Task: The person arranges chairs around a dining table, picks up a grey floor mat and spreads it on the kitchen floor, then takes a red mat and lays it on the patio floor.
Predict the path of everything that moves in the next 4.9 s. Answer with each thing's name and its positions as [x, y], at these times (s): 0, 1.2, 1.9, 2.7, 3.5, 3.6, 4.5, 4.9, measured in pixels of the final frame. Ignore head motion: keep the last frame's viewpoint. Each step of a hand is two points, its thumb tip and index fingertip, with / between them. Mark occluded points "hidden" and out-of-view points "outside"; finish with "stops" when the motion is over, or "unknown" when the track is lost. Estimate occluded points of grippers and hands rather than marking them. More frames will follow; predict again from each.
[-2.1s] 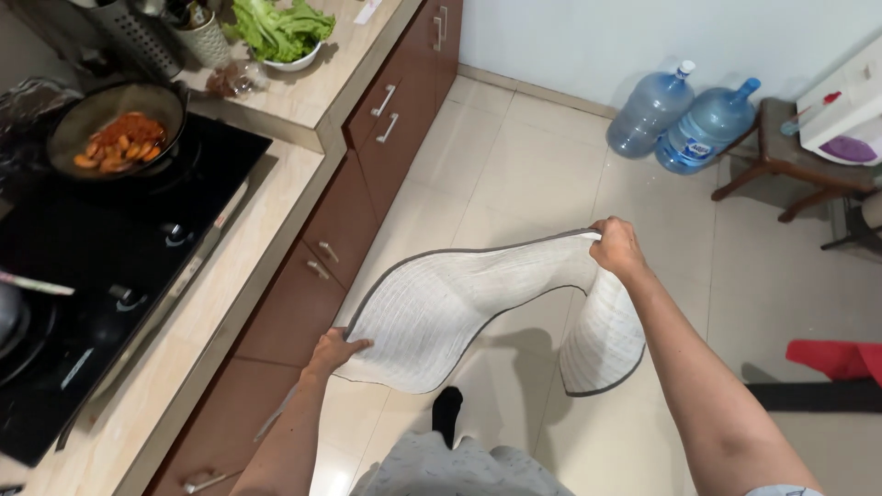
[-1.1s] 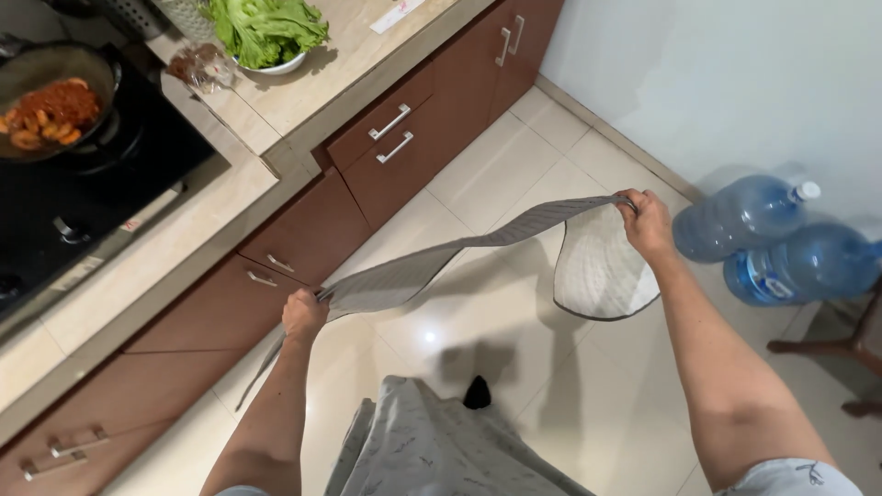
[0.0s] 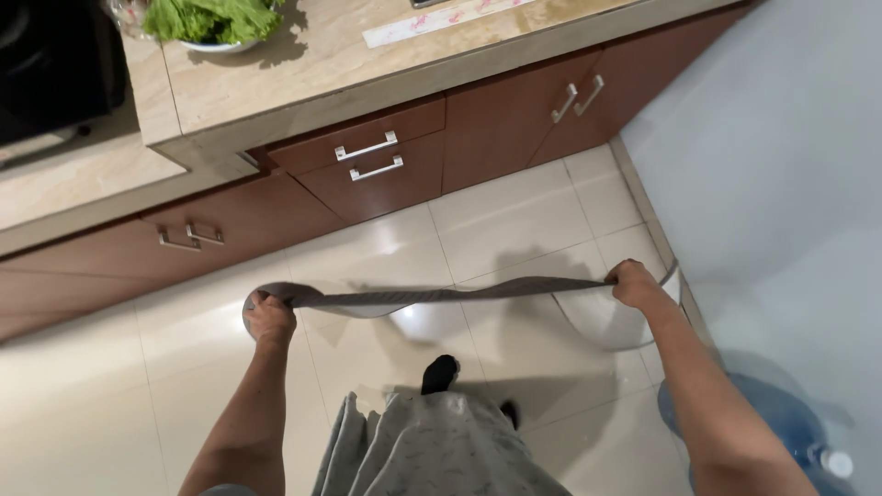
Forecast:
grey floor mat: [448, 296] [485, 210] [501, 224] stops
left hand: [287, 303]/[281, 300] [350, 273]/[357, 263] [456, 262]/[424, 255] [467, 248]/[431, 244] [466, 248]/[431, 243] [466, 248]/[431, 243] [467, 250]/[432, 246] [465, 260]/[428, 254]
right hand: [622, 288]/[608, 281] [621, 185]/[615, 181] [581, 224]/[588, 204] [574, 214]/[590, 192] [575, 210]/[591, 191] [575, 210]/[592, 191] [541, 238]/[554, 220] [542, 237]/[556, 219]

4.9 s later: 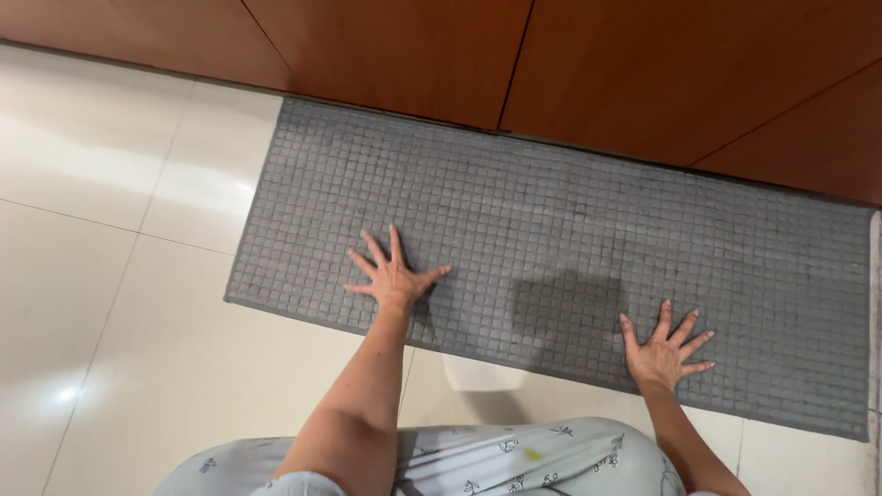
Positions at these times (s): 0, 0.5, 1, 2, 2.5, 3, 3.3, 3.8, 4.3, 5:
grey floor mat: [557, 258] [561, 256] [556, 250] [536, 256] stops
left hand: [452, 276]/[393, 227] [448, 285]/[385, 232] [443, 301]/[383, 235] [373, 325]/[335, 267] [253, 458]/[232, 411] outside unknown
right hand: [623, 319]/[668, 302] [617, 298]/[667, 280] [617, 300]/[665, 285] [595, 378]/[635, 343] [582, 477]/[632, 415] outside/[489, 382] outside unknown

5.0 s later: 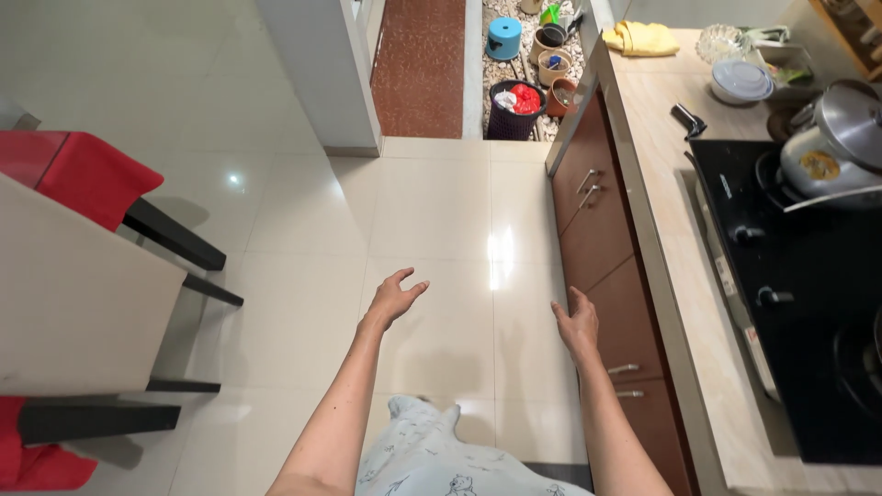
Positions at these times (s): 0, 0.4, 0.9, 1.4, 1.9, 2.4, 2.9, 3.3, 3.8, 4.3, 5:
left hand: [428, 285]/[410, 271] [437, 200]/[421, 191] [442, 109]/[428, 107] [456, 35]/[440, 35] outside outside outside outside outside outside outside
right hand: [554, 303]/[575, 287] [541, 215]/[559, 202] [530, 137]/[546, 130] [530, 52]/[541, 44] [519, 6]/outside outside outside outside outside outside outside

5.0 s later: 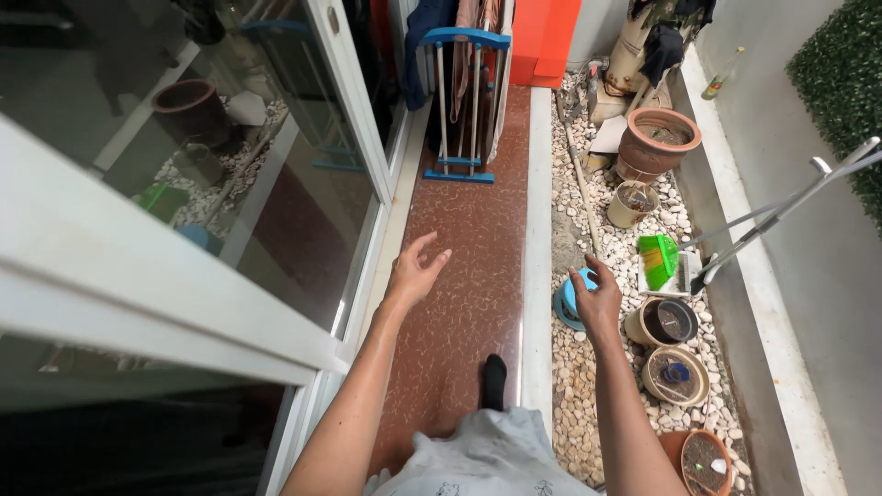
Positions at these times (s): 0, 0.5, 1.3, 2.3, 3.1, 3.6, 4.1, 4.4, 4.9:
left hand: [448, 254]/[434, 233] [504, 146]/[490, 135] [545, 33]/[533, 30] outside outside outside outside outside outside
right hand: [572, 272]/[588, 256] [606, 173]/[620, 163] [623, 74]/[637, 68] outside outside outside outside outside outside

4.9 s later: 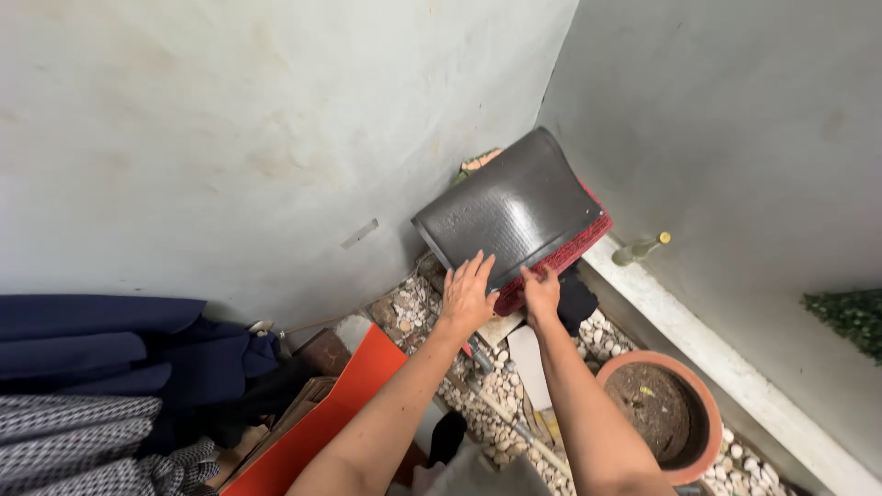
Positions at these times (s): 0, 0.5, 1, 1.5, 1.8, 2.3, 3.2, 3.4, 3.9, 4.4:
red mat with dark rubber backing: [513, 218] [511, 206] [512, 223] [488, 167] [448, 178] [407, 252] outside outside outside outside
yellow cloth: hidden hidden [523, 178] [539, 185] [567, 238] [528, 273] [464, 385] [422, 380] [390, 387] [336, 382]
left hand: [495, 295]/[490, 255] [502, 284]/[495, 226] [464, 165]/[462, 159] [452, 128]/[454, 117] [385, 95]/[384, 98] [352, 210]/[327, 194] outside outside outside outside
right hand: [523, 268]/[542, 264] [523, 241]/[528, 244] [510, 214]/[553, 212] [533, 184]/[546, 190] [576, 252]/[563, 226] [527, 285]/[529, 276] [458, 385]/[457, 356] [431, 376]/[419, 354] [375, 387]/[368, 374] [353, 395]/[325, 367]

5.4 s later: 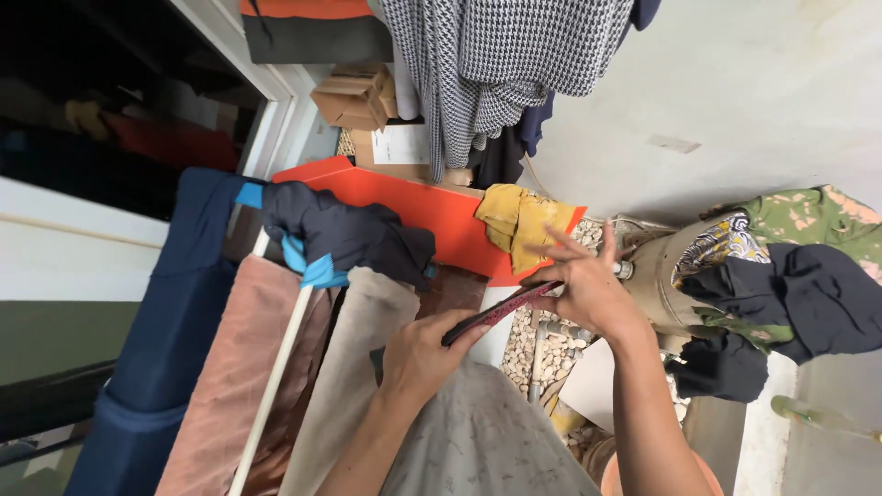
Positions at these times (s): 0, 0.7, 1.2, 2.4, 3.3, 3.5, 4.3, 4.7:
red mat with dark rubber backing: [499, 309] [500, 485] outside outside outside outside outside outside
left hand: [485, 327]/[473, 314] outside/[401, 482] outside outside outside outside outside outside
right hand: [528, 315]/[522, 288] [524, 459]/[525, 440] outside outside outside outside outside outside

